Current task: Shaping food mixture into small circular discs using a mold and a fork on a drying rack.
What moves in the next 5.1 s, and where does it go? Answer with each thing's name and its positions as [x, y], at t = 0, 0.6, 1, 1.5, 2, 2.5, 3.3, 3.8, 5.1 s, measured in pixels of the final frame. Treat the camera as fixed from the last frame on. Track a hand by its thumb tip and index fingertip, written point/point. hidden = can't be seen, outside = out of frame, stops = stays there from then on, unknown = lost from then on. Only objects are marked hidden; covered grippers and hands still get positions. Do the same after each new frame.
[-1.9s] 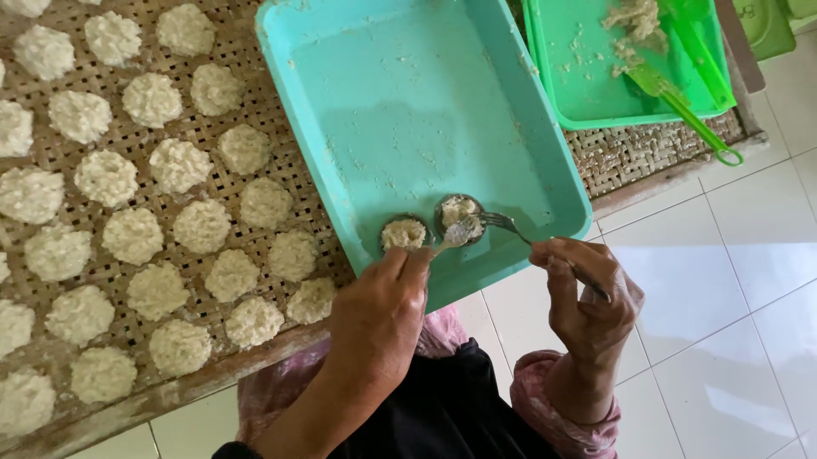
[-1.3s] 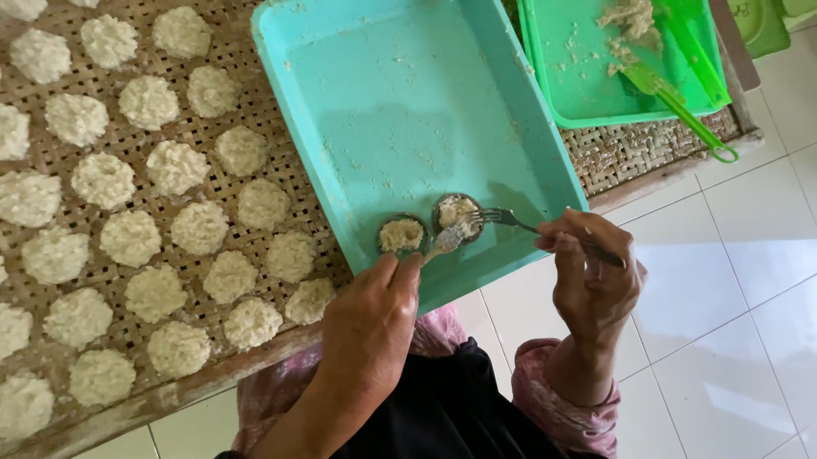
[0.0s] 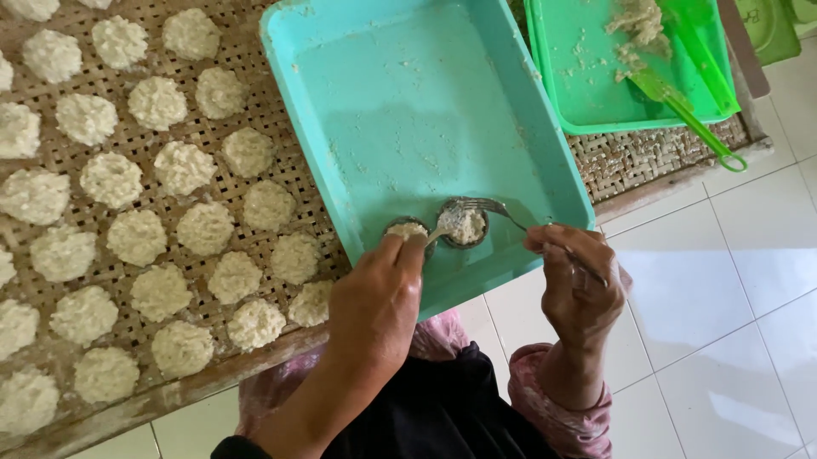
small silver fork coated with food mixture: [431, 238] [432, 239] [432, 236] [416, 237] [415, 241] [413, 247] [406, 250] [404, 250] [436, 261]
larger dark metal fork: [532, 233] [536, 236] [537, 238] [525, 230] [532, 232] [541, 245] [521, 230] [536, 229] [552, 227]
left hand: [404, 265]/[413, 239] [408, 266]/[416, 237] [399, 269]/[415, 238] [394, 263]/[398, 239] [394, 270]/[395, 243] [389, 278]/[394, 254] [384, 285]/[391, 258] [382, 283]/[389, 253] [397, 298]/[416, 262]
right hand: [548, 242]/[555, 232] [554, 247]/[566, 237] [553, 249]/[566, 242] [542, 243]/[548, 235] [553, 243]/[558, 234] [561, 256]/[570, 249] [542, 230]/[552, 214] [561, 221]/[571, 213] [581, 222]/[587, 212]

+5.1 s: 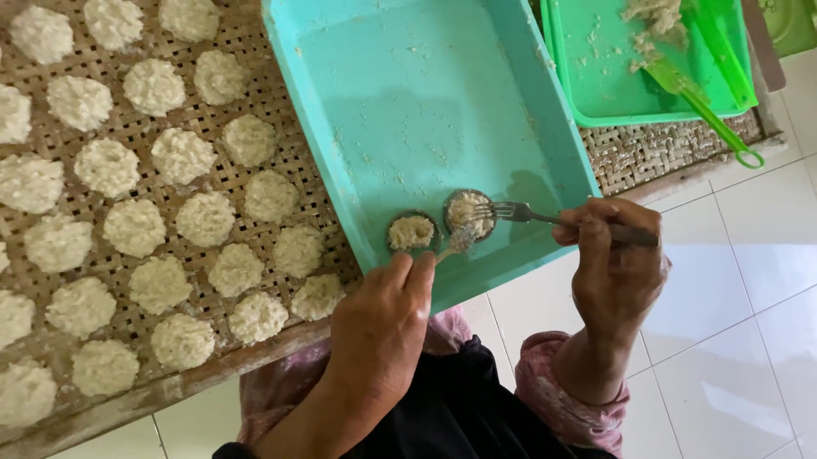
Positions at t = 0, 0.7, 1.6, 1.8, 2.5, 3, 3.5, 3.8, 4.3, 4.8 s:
small silver fork coated with food mixture: [443, 255] [422, 249] [425, 260] [422, 259] [402, 248] [405, 248] [408, 249] [405, 249] [417, 257] [421, 256]
larger dark metal fork: [564, 223] [559, 223] [559, 233] [549, 237] [553, 224] [542, 231] [544, 233] [551, 226] [534, 240] [536, 245]
left hand: [402, 292]/[422, 256] [386, 289]/[405, 251] [387, 298]/[407, 265] [387, 292]/[402, 264] [384, 281]/[387, 252] [382, 277]/[389, 252] [389, 282]/[392, 254] [386, 282]/[389, 254] [391, 289]/[399, 263] [390, 295]/[407, 264]
right hand: [595, 219]/[601, 208] [582, 223]/[589, 210] [589, 234]/[594, 219] [575, 236]/[581, 222] [586, 215]/[593, 206] [564, 220]/[571, 214] [572, 227]/[577, 217] [578, 218]/[591, 211] [554, 233]/[561, 226] [553, 240]/[562, 232]

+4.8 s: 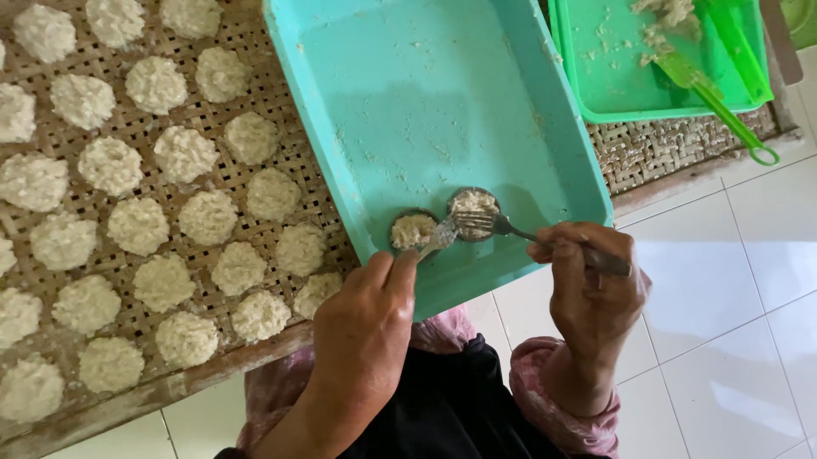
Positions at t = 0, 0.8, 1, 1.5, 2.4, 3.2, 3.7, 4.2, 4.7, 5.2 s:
larger dark metal fork: [543, 242] [548, 236] [570, 226] [569, 239] [578, 225] [583, 229] [574, 224] [584, 230] [543, 235] [556, 242]
right hand: [561, 238]/[571, 230] [571, 228]/[579, 221] [603, 220]/[607, 212] [593, 234]/[600, 226] [607, 223]/[613, 211] [610, 232]/[617, 224] [592, 222]/[602, 215] [608, 230]/[615, 223] [569, 233]/[574, 224] [585, 241]/[592, 227]

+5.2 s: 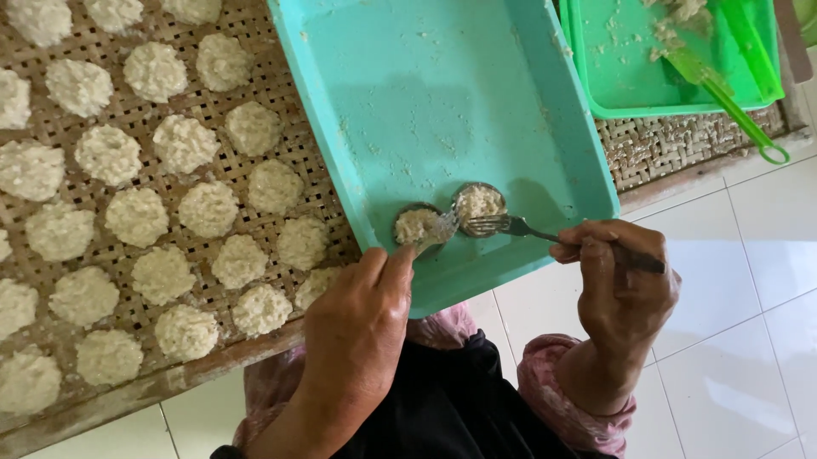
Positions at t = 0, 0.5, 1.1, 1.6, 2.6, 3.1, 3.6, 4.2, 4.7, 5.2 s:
small silver fork coated with food mixture: [421, 246] [442, 244] [437, 252] [432, 251] [394, 248] [365, 269] [358, 270] [366, 281] [378, 280] [388, 280]
larger dark metal fork: [562, 241] [596, 234] [582, 224] [593, 228] [593, 239] [517, 245] [505, 250] [496, 256] [495, 262] [508, 259]
left hand: [395, 280]/[406, 253] [400, 280]/[424, 246] [398, 287]/[419, 252] [395, 289]/[414, 255] [370, 280]/[377, 248] [344, 303]/[344, 274] [336, 306]/[336, 277] [340, 318]/[344, 288] [348, 319]/[356, 287] [357, 317]/[368, 287]
right hand: [592, 240]/[599, 227] [627, 233]/[637, 223] [609, 220]/[614, 214] [625, 225]/[632, 218] [631, 245]/[648, 236] [542, 241]/[556, 220] [528, 246]/[535, 230] [518, 253]/[521, 237] [513, 259]/[516, 245] [529, 257]/[534, 250]

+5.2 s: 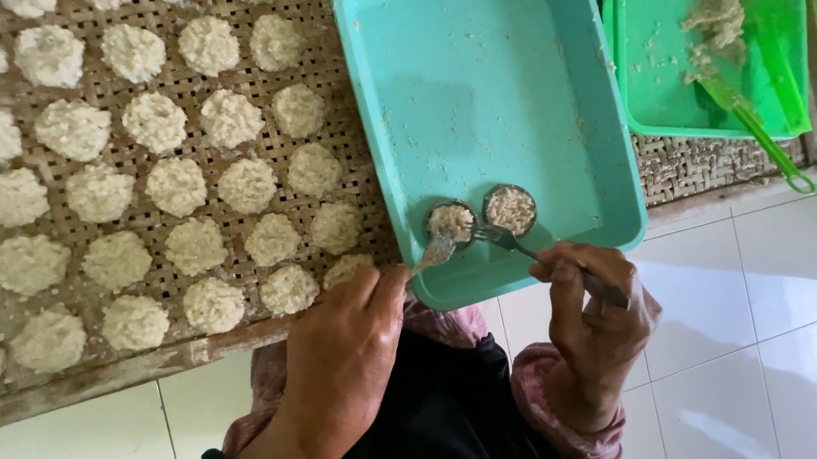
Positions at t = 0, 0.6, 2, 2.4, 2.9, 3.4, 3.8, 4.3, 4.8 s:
small silver fork coated with food mixture: [417, 269] [425, 271] [428, 253] [431, 251] [430, 242] [427, 239] [427, 239] [434, 254] [425, 263]
larger dark metal fork: [541, 260] [540, 256] [549, 243] [555, 252] [539, 246] [542, 244] [544, 246] [533, 251] [537, 258]
left hand: [382, 303]/[397, 274] [389, 309]/[405, 278] [398, 287]/[413, 260] [398, 284]/[412, 262] [396, 278]/[408, 256] [394, 275]/[405, 250] [395, 275]/[407, 249] [397, 288]/[417, 261] [391, 289]/[407, 260]
right hand: [563, 261]/[570, 253] [567, 260]/[570, 249] [567, 244]/[579, 234] [578, 256]/[588, 249] [556, 254]/[561, 250] [554, 257]/[564, 253] [556, 260]/[563, 255] [545, 261]/[545, 253] [550, 270]/[553, 261]

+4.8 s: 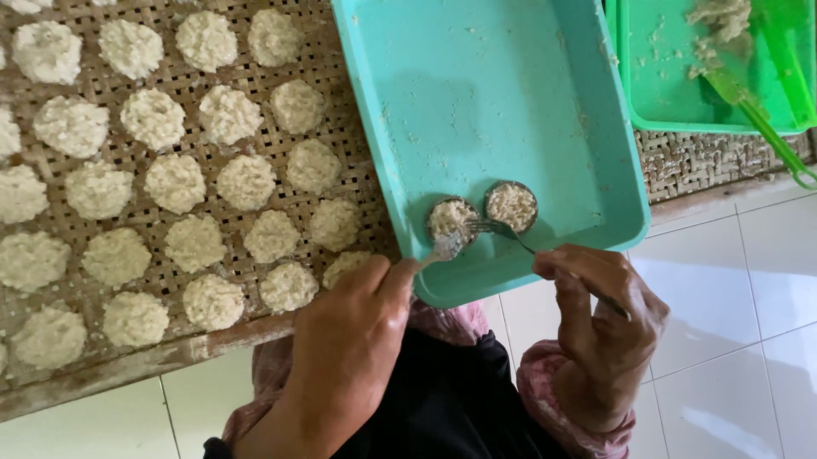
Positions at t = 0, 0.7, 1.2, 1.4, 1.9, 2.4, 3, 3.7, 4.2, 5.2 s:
small silver fork coated with food mixture: [428, 261] [413, 254] [412, 255] [412, 254] [413, 253] [395, 252] [397, 254] [412, 261] [413, 269] [396, 247]
larger dark metal fork: [541, 258] [527, 239] [522, 237] [521, 244] [520, 248] [516, 250] [524, 262] [525, 249] [549, 242] [526, 232]
left hand: [393, 287]/[410, 258] [376, 297]/[390, 264] [371, 304]/[391, 263] [374, 301]/[391, 262] [379, 294]/[393, 263] [362, 290]/[372, 256] [357, 303]/[376, 257] [370, 306]/[388, 266] [375, 307]/[390, 278] [365, 283]/[375, 249]
right hand: [554, 269]/[557, 260] [540, 251]/[543, 247] [529, 249]/[535, 246] [535, 255]/[541, 254] [531, 261]/[537, 256] [526, 258]/[525, 251] [543, 265]/[542, 260] [543, 252]/[547, 242] [572, 243]/[578, 232] [548, 232]/[553, 218]

